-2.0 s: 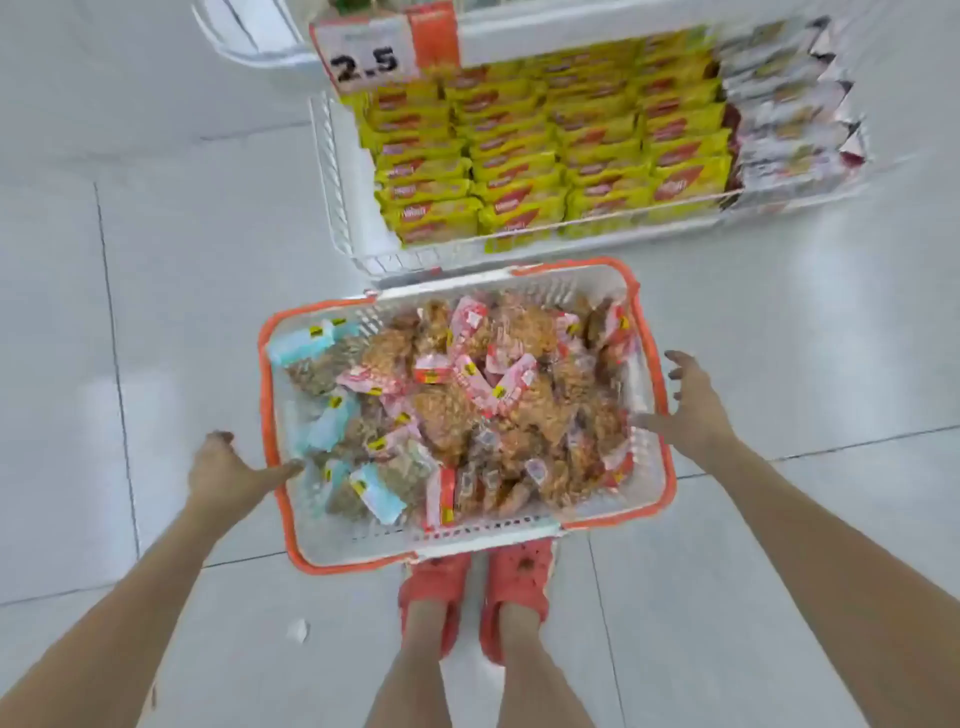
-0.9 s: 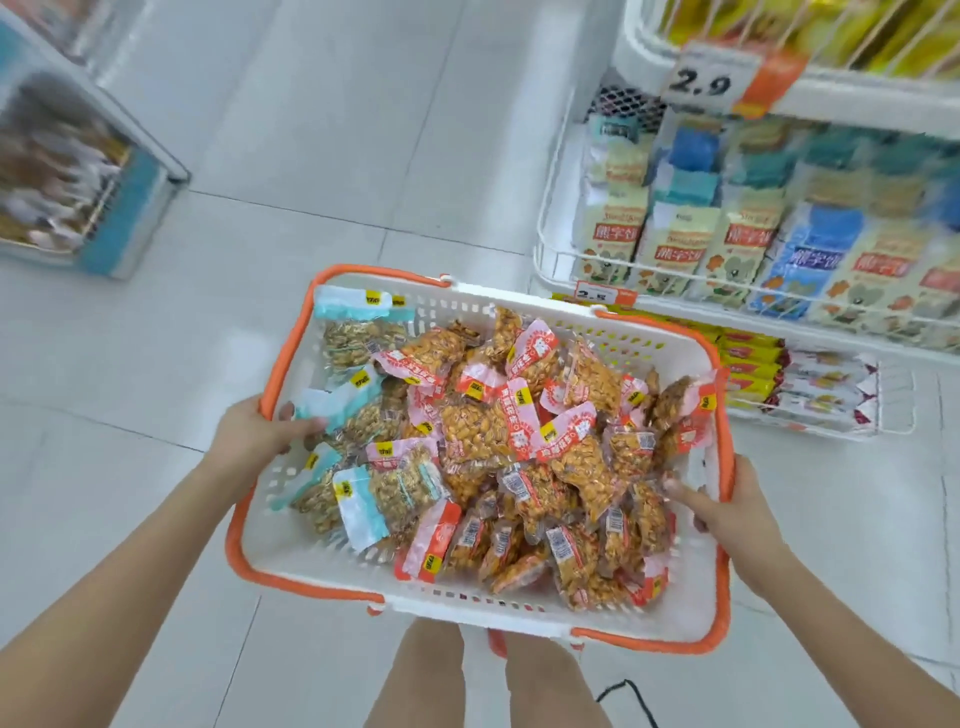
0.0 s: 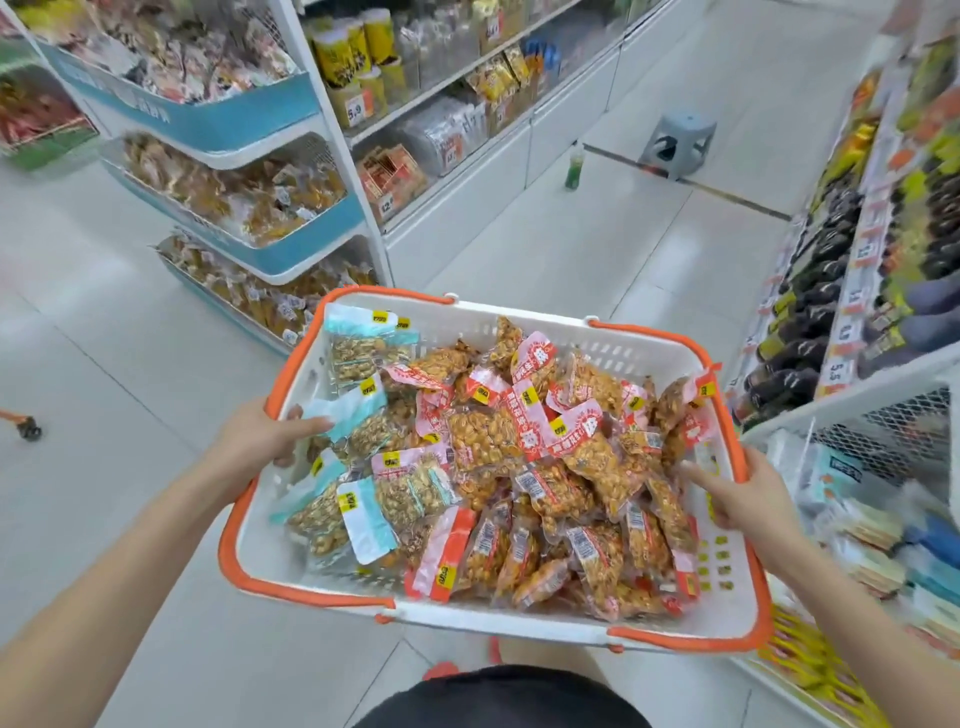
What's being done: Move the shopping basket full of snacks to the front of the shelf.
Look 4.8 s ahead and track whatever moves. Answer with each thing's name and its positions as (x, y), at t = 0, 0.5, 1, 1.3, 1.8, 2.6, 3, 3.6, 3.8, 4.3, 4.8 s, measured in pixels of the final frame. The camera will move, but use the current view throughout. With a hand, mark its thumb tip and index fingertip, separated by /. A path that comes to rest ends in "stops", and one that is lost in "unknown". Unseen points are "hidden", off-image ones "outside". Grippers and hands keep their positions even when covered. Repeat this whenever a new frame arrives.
white shopping basket with orange handles: (498, 468) (542, 231) (575, 116) (614, 80) (659, 28) outside outside outside outside (656, 18) (635, 79)
left hand: (337, 423)/(288, 426) (429, 210)/(401, 202) (493, 95)/(478, 87) (543, 56)/(529, 51) (602, 7)/outside outside outside outside outside (644, 28)/(644, 28) (620, 88)/(620, 85)
right hand: (677, 466)/(709, 459) (671, 232)/(698, 228) (676, 117)/(696, 117) (702, 83)/(721, 92) (734, 31)/(748, 33) outside outside outside outside outside (651, 58)/(650, 57)

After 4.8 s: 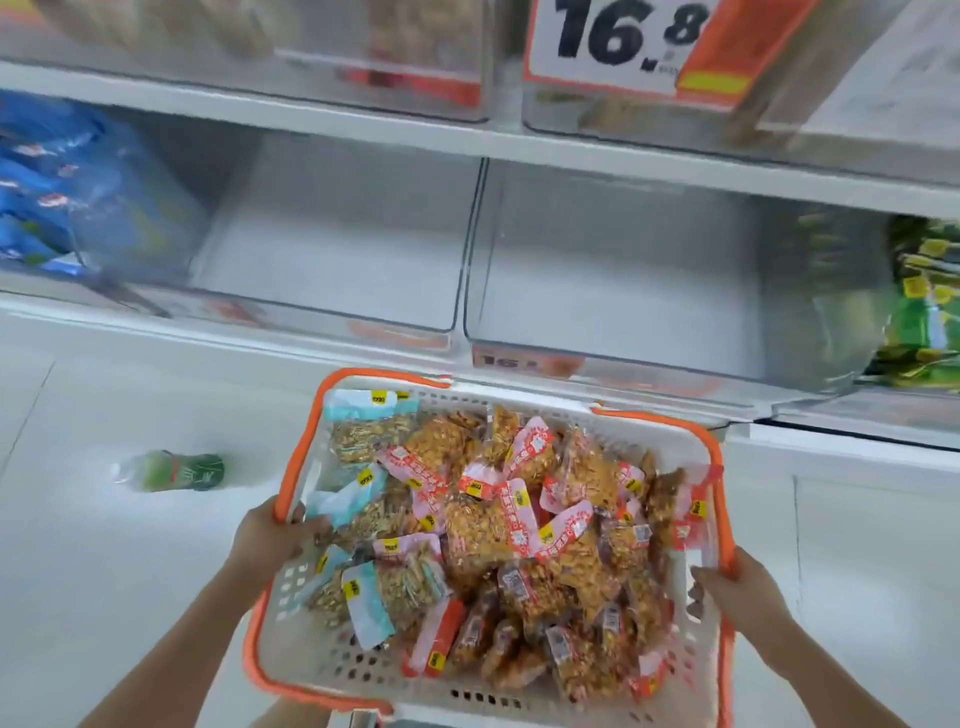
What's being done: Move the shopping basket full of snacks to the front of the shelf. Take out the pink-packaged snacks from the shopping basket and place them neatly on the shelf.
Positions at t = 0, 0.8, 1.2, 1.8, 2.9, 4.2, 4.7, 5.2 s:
white shopping basket with orange handles: (495, 552) (486, 533) (493, 512) (503, 513) (497, 487) stops
peanut packet with red and pink top: (482, 473) (482, 473) (482, 473) (482, 473) (414, 604) (464, 360) (448, 377) (476, 389)
pink peanut packet: (579, 555) (579, 555) (579, 555) (579, 555) (535, 539) (484, 448) (506, 443) (512, 465)
left hand: (328, 526)/(302, 525) (355, 511)/(329, 510) (354, 507)/(328, 512) (325, 459)/(328, 479) (477, 498)/(462, 450) (459, 372)/(480, 362) (457, 383)/(489, 403) (488, 422)/(502, 414)
right hand: (699, 585)/(700, 576) (645, 542)/(642, 535) (641, 530)/(649, 527) (637, 501)/(647, 510) (527, 525)/(527, 495) (494, 390)/(490, 375) (526, 380)/(529, 385) (520, 380)/(525, 389)

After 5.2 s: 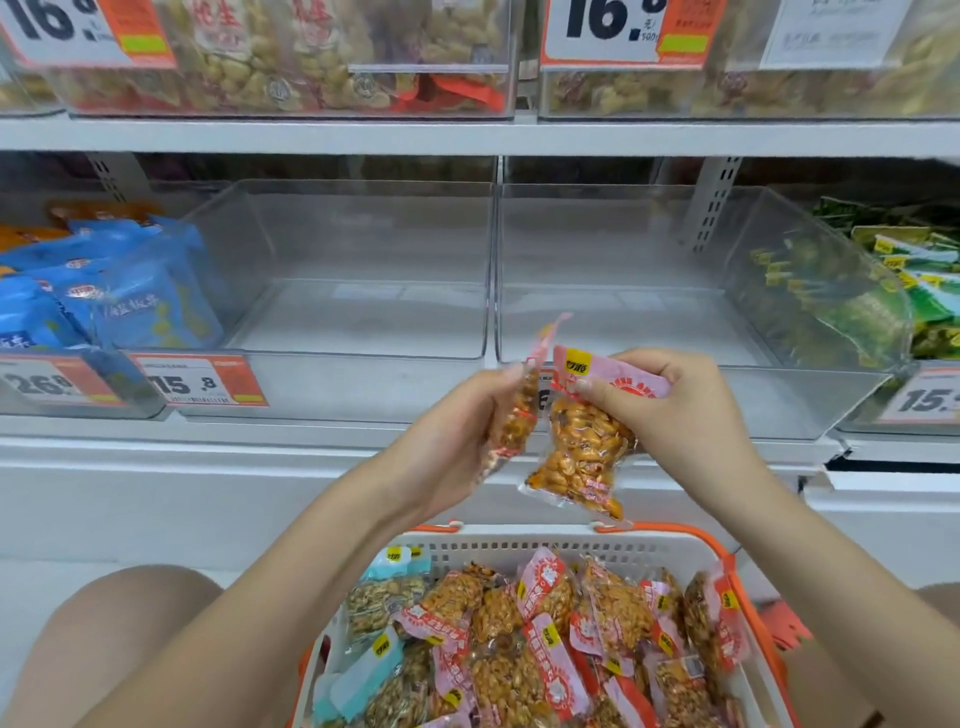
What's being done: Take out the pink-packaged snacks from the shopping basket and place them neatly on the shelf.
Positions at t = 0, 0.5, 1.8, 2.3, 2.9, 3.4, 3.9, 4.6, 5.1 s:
pink peanut packet: (590, 432) (522, 409) (349, 274) (293, 235) (292, 255) (290, 255) stops
pink peanut packet: (449, 603) (449, 603) (449, 603) (449, 603) (449, 603) (449, 603) (449, 603) (448, 593) (441, 579)
pink peanut packet: (522, 677) (522, 677) hidden hidden hidden hidden hidden (519, 669) (514, 636)
left hand: (550, 385)/(558, 409) (567, 427)/(519, 364) (324, 299)/(333, 269) (311, 366)/(299, 356) (313, 368)/(305, 369) (314, 364)/(311, 355) (295, 388)/(298, 362) (442, 606)/(398, 645) (406, 571)/(419, 586)
right hand: (569, 376)/(577, 381) (590, 353)/(535, 383) (310, 317)/(345, 258) (273, 252)/(293, 228) (281, 271)/(319, 239) (287, 289)/(325, 242) (324, 327)/(316, 296) (516, 712)/(529, 611) (527, 622)/(553, 637)

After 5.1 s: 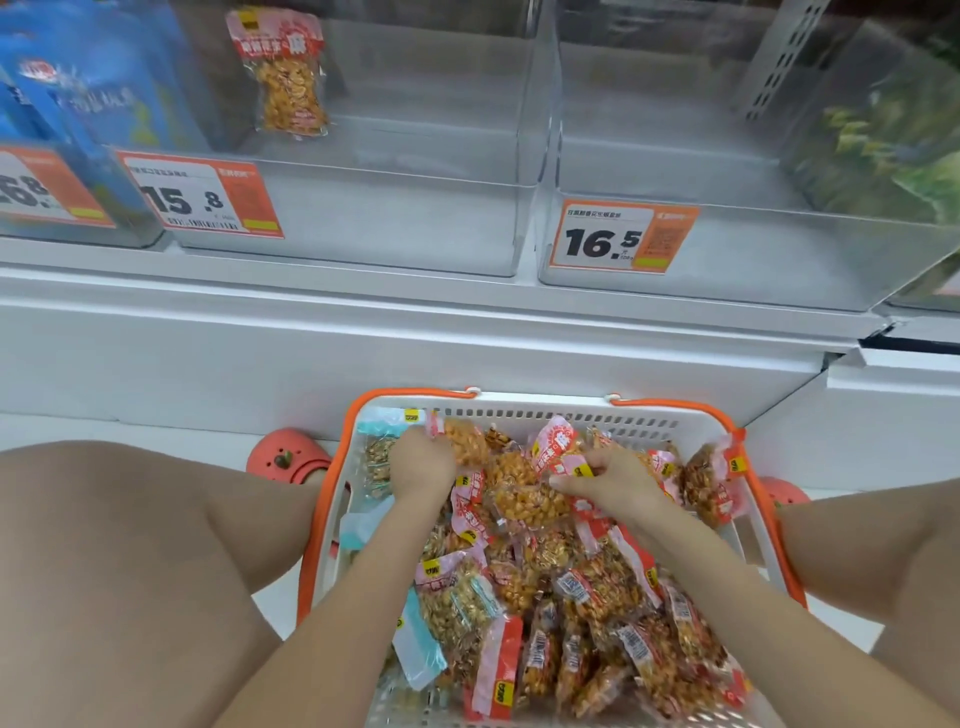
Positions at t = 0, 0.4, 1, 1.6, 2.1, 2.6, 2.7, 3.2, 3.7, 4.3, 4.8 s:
pink peanut packet: (458, 441) (513, 375) (554, 323) hidden hidden hidden hidden hidden hidden hidden hidden
pink peanut packet: (531, 489) (579, 387) (601, 345) (588, 339) (543, 268) (330, 41) (305, 68) (270, 94) (266, 83) stops
pink peanut packet: hidden (489, 482) (489, 482) (489, 482) (489, 482) (489, 482) (489, 482) (489, 482) (489, 482) (489, 482) (458, 482)
pink peanut packet: (557, 446) (557, 446) (557, 446) (557, 446) (557, 446) (557, 446) (557, 446) (557, 446) (557, 446) (557, 446) (485, 458)
left hand: (426, 430)/(438, 445) (550, 319)/(538, 334) (618, 384)/(595, 336) (603, 387)/(585, 335) (591, 330)/(528, 283) (309, 206)/(291, 195) (312, 198)/(282, 193) (312, 184)/(283, 182) (300, 181)/(300, 143) (443, 507)/(426, 490) (430, 460)/(436, 464)
right hand: (546, 477)/(570, 490) (560, 367)/(602, 365) (577, 305)/(578, 292) (566, 306)/(610, 207) (521, 312)/(531, 255) (296, 60)/(331, 24) (272, 85)/(297, 59) (258, 111)/(309, 72) (267, 21)/outside (531, 513)/(532, 450) (473, 472)/(502, 433)

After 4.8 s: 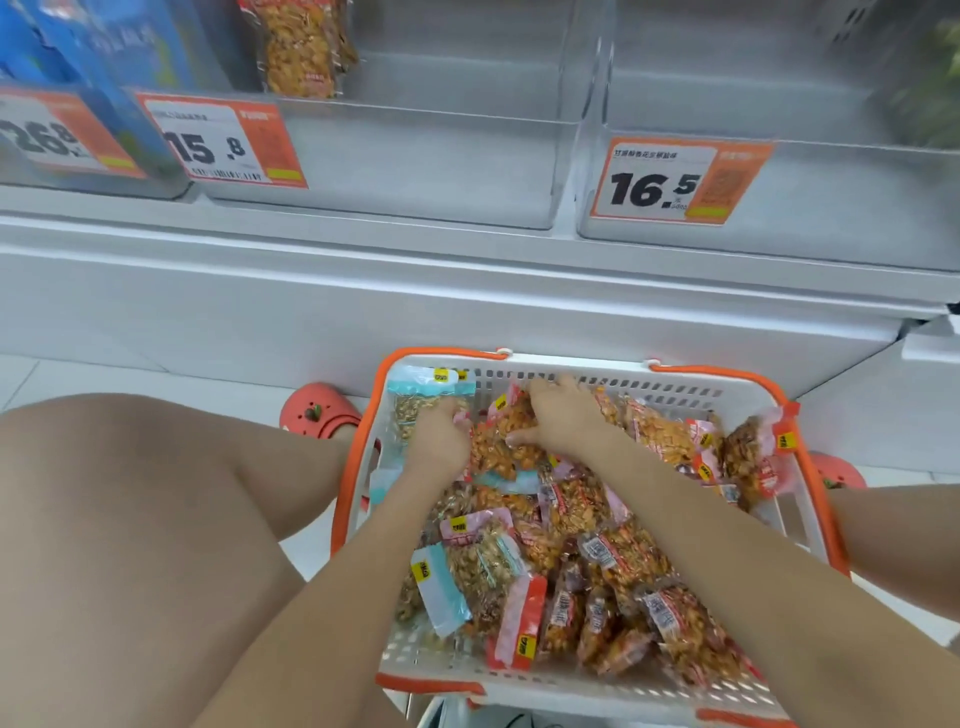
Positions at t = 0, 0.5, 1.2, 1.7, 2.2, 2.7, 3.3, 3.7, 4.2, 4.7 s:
pink peanut packet: (486, 443) (481, 396) (557, 239) (550, 243) (485, 102) outside (274, 2) outside stops
pink peanut packet: (514, 420) (533, 400) (604, 259) (597, 256) (538, 117) outside (273, 65) (260, 49) stops
left hand: (458, 420)/(465, 425) (504, 352)/(490, 368) (641, 307)/(606, 239) (626, 318)/(591, 246) (568, 214)/(483, 151) (348, 170)/(311, 158) (353, 162)/(317, 153) (370, 185)/(329, 164) (484, 434)/(477, 415) (544, 529)/(526, 489)
right hand: (502, 433)/(533, 395) (515, 425)/(518, 392) (606, 257)/(582, 253) (599, 245)/(610, 228) (484, 169)/(482, 114) (244, 25)/outside (278, 91)/(316, 51) outside (585, 479)/(589, 448) (564, 533)/(559, 460)

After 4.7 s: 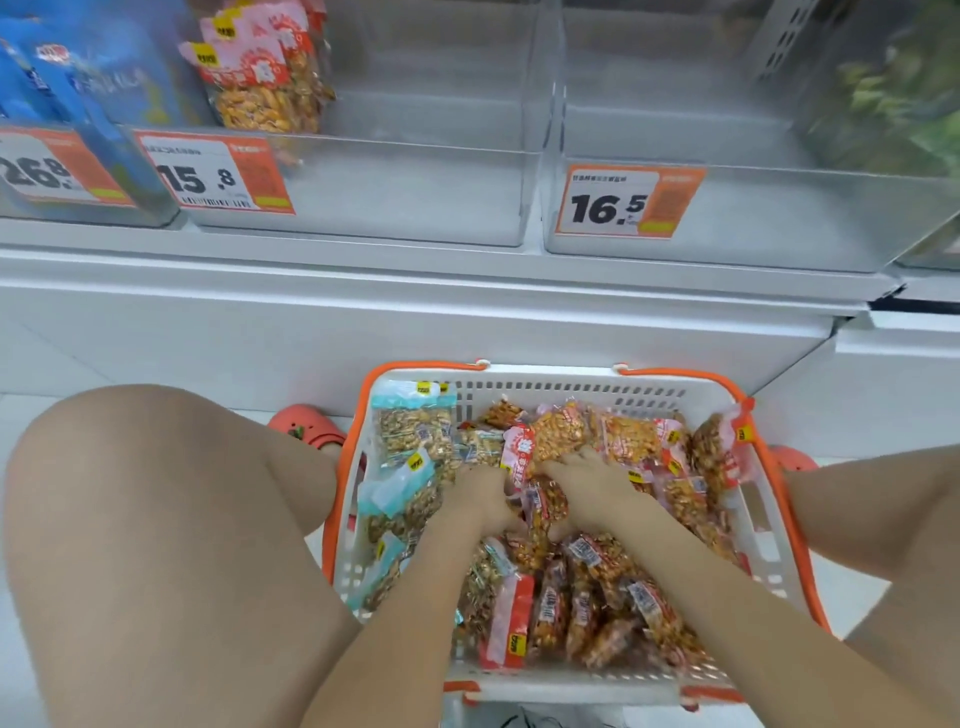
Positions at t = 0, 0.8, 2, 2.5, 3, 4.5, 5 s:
pink peanut packet: hidden (483, 447) (480, 237) (422, 164) (336, 100) hidden hidden
pink peanut packet: (546, 438) (542, 455) (529, 239) (462, 154) (395, 135) hidden hidden
left hand: (529, 530)/(510, 494) (487, 435)/(489, 427) (493, 210)/(489, 179) (481, 155)/(435, 101) (396, 113)/(379, 69) (330, 184)/(288, 215) (358, 184)/(305, 204)
right hand: (548, 533)/(540, 464) (561, 452)/(535, 421) (550, 254)/(533, 218) (458, 164)/(499, 132) (382, 160)/(391, 56) unknown

